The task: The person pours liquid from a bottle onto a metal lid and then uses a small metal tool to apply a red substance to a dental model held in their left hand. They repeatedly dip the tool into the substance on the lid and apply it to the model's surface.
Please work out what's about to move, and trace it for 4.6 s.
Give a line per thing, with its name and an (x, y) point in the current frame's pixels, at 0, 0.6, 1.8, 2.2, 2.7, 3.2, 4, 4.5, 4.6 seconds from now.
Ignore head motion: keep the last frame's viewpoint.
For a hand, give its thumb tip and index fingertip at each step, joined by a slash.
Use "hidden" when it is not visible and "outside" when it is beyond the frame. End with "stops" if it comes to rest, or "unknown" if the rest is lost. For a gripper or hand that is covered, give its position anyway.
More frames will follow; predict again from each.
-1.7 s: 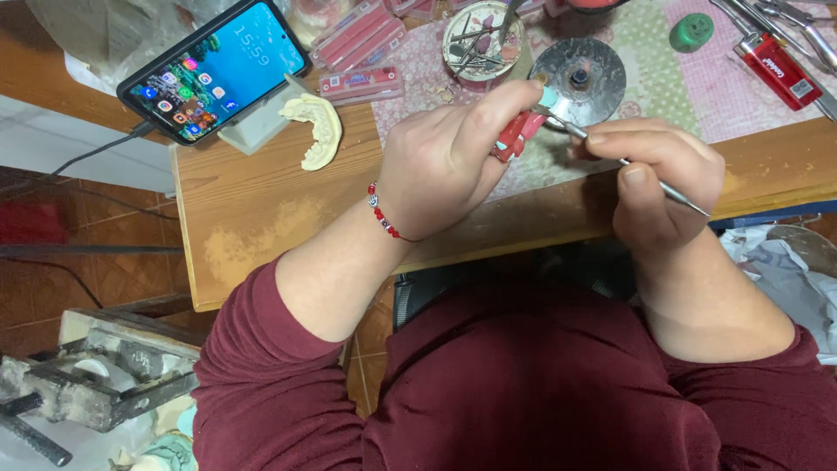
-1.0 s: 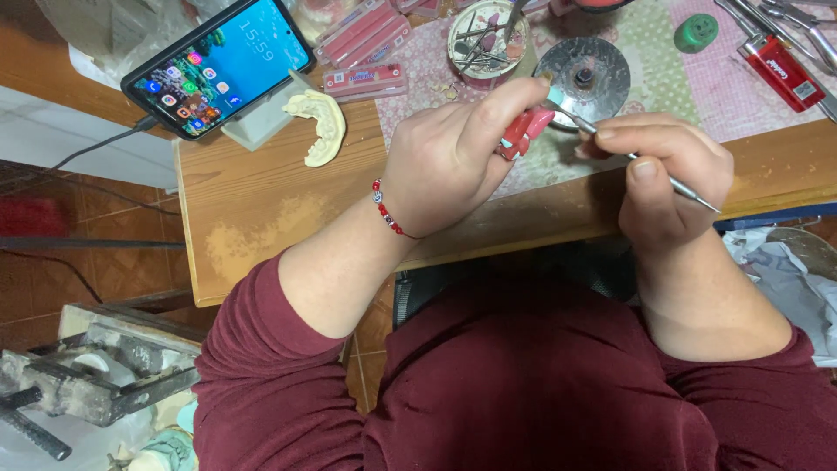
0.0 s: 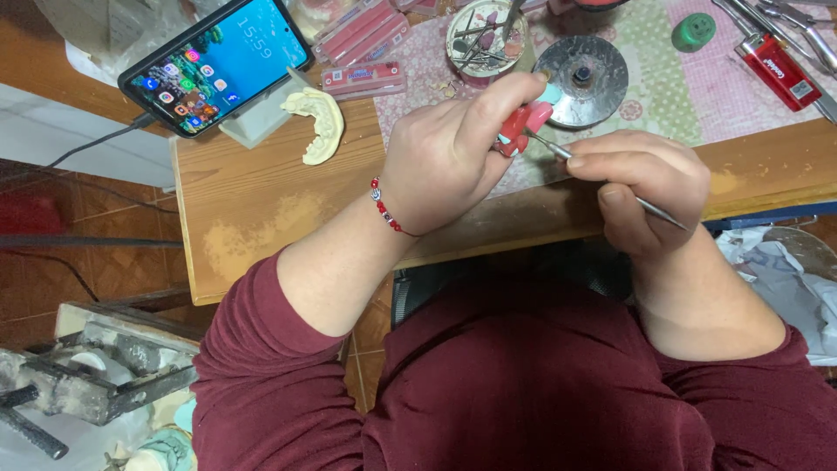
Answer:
teal dental model with red wax: (526, 120) (526, 121) (528, 120) (526, 121) (522, 118) (516, 110) (510, 105) (502, 85) (503, 85)
slim metal wax tool: (605, 179) (614, 169) (615, 185) (624, 173) (627, 183) (677, 87) stops
left hand: (513, 130)/(530, 80) (517, 132)/(533, 80) (518, 131)/(528, 86) (520, 128)/(531, 81) (522, 129)/(525, 73) (522, 124)/(515, 55) (521, 128)/(497, 50) (504, 127)/(485, 20) (506, 132)/(484, 20)
right hand: (607, 179)/(584, 160) (612, 167)/(591, 146) (604, 173)/(586, 154) (613, 170)/(594, 147) (615, 175)/(596, 155) (698, 82)/(668, 76) stops

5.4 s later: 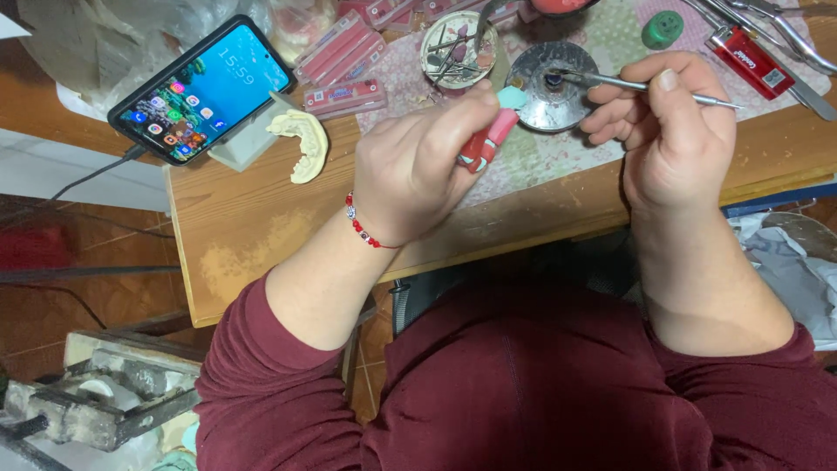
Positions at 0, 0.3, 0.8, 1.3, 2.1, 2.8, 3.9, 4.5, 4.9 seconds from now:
slim metal wax tool: (645, 89) (648, 89) (648, 89) (610, 147) (587, 158) (582, 170) (593, 161) (616, 147) (624, 147)
left hand: (504, 125)/(482, 99) (493, 125)/(484, 90) (495, 121)/(481, 88) (491, 124)/(486, 89) (486, 134)/(484, 90) (490, 130)/(484, 89) (490, 133)/(491, 90) (513, 142)/(510, 95) (511, 148)/(506, 102)
right hand: (669, 81)/(640, 88) (672, 80)/(641, 89) (672, 80)/(645, 89) (626, 149)/(593, 132) (596, 161)/(570, 139) (576, 165)/(556, 149) (585, 151)/(568, 137) (611, 138)/(585, 132) (627, 139)/(599, 137)

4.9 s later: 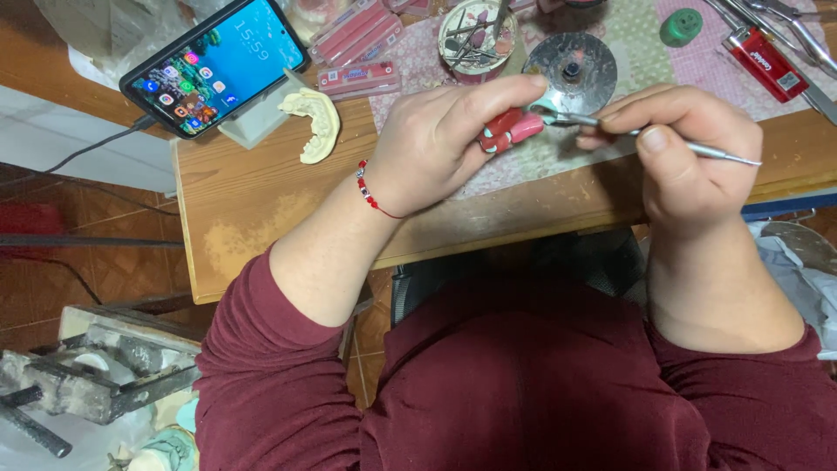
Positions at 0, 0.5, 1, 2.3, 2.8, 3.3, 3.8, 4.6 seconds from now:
teal dental model with red wax: (515, 126) (519, 123) (503, 104) (504, 95) (511, 106) (509, 110) (506, 109) (503, 113)
slim metal wax tool: (649, 137) (675, 65) (681, 67) (633, 103) (693, 26) (693, 26) (689, 27) (686, 27)
left hand: (534, 134)/(534, 84) (523, 128)/(528, 92) (513, 113)/(502, 57) (516, 113)/(500, 47) (520, 118)/(510, 60) (514, 121)/(508, 65) (514, 120)/(507, 65) (521, 121)/(505, 60)
right hand: (654, 129)/(623, 127) (701, 56)/(668, 66) (715, 56)/(674, 71) (640, 75)/(615, 105) outside/(677, 7) (723, 2)/(678, 10) (717, 10)/(671, 19) (718, 8)/(671, 16)

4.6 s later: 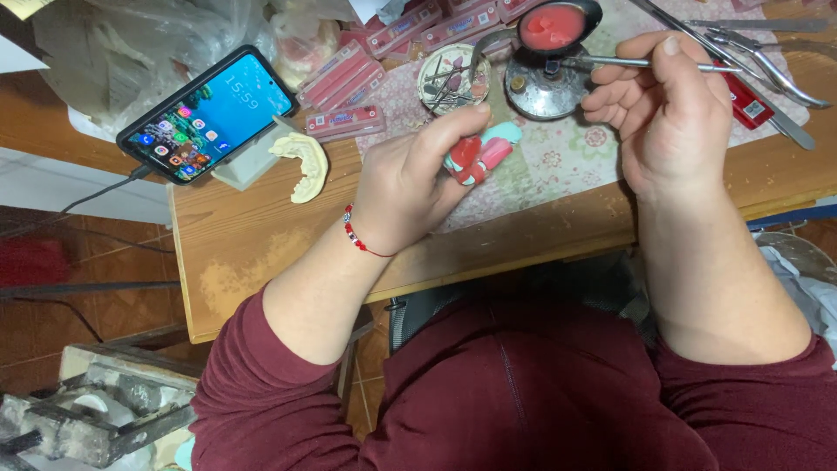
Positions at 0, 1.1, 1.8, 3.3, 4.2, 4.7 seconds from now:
teal dental model with red wax: (480, 153) (483, 143) (478, 136) (473, 134) stops
slim metal wax tool: (649, 64) (650, 66) (569, 187) (561, 191) stops
left hand: (498, 158)/(476, 108) (500, 147)/(463, 130) (466, 137)/(452, 132) (469, 140)/(451, 125) (464, 142)/(452, 124) (473, 146)/(447, 122)
right hand: (676, 48)/(634, 55) (672, 59)/(638, 71) (566, 191)/(540, 179) (555, 189)/(534, 180) (555, 185)/(535, 176) (547, 191)/(531, 178)

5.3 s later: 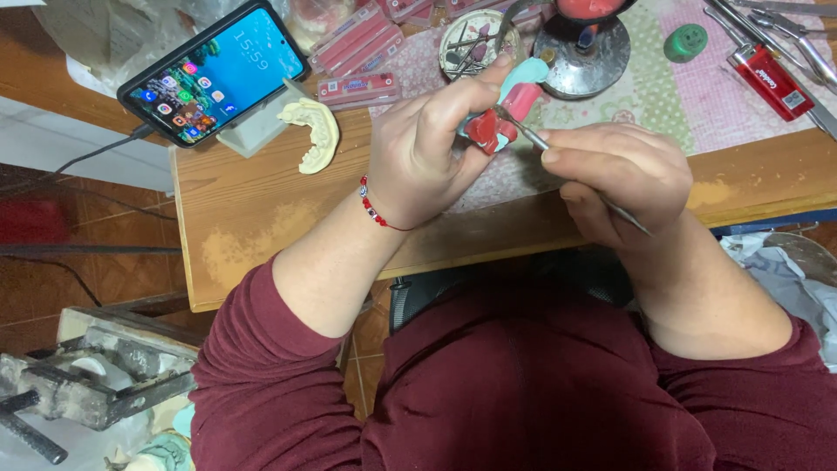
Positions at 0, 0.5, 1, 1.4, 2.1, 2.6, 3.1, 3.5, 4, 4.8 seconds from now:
teal dental model with red wax: (504, 107) (502, 108) (503, 109) (504, 111) (500, 108) (500, 109) (499, 108) (493, 98) (476, 100) (491, 107)
slim metal wax tool: (574, 171) (582, 180) (594, 180) (597, 180) (587, 185) (580, 181) (675, 99) (705, 34) (725, 58) (689, 48)
left hand: (508, 120)/(480, 90) (505, 122)/(482, 88) (504, 121)/(482, 92) (502, 124)/(479, 94) (505, 121)/(475, 91) (506, 123)/(476, 86) (506, 122)/(482, 64) (508, 111)/(477, 55) (498, 128)/(457, 72) (503, 151)/(482, 27)
right hand: (555, 179)/(554, 157) (564, 184)/(558, 165) (584, 178)/(571, 166) (588, 195)/(576, 167) (573, 188)/(567, 169) (558, 198)/(557, 167) (700, 107)/(670, 75) (706, 16)/(686, 25) (761, 45)/(722, 59) (712, 32)/(670, 46)

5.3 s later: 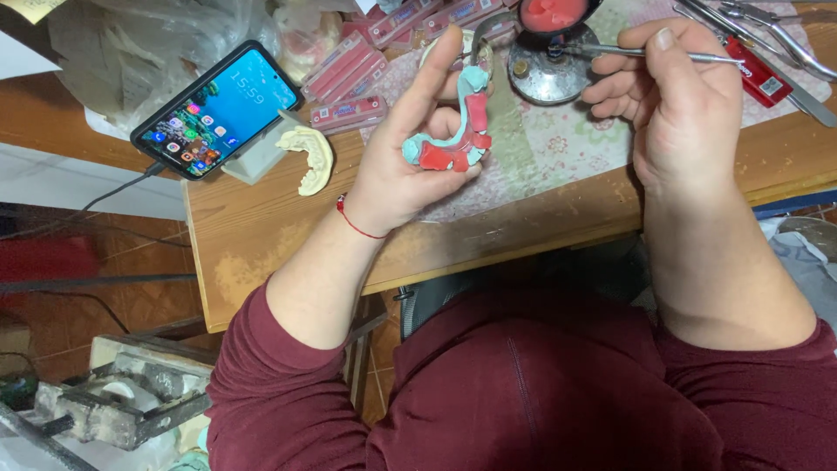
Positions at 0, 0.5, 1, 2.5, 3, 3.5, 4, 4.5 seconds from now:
teal dental model with red wax: (455, 128) (450, 127) (450, 137) (445, 144) stops
left hand: (472, 174)/(443, 50) (470, 165)/(434, 44) (461, 172)/(439, 62) (465, 143)/(430, 83) stops
right hand: (665, 39)/(633, 48) (666, 39)/(637, 51) (668, 60)/(640, 67) (656, 53)/(623, 61) (661, 49)/(626, 58) stops

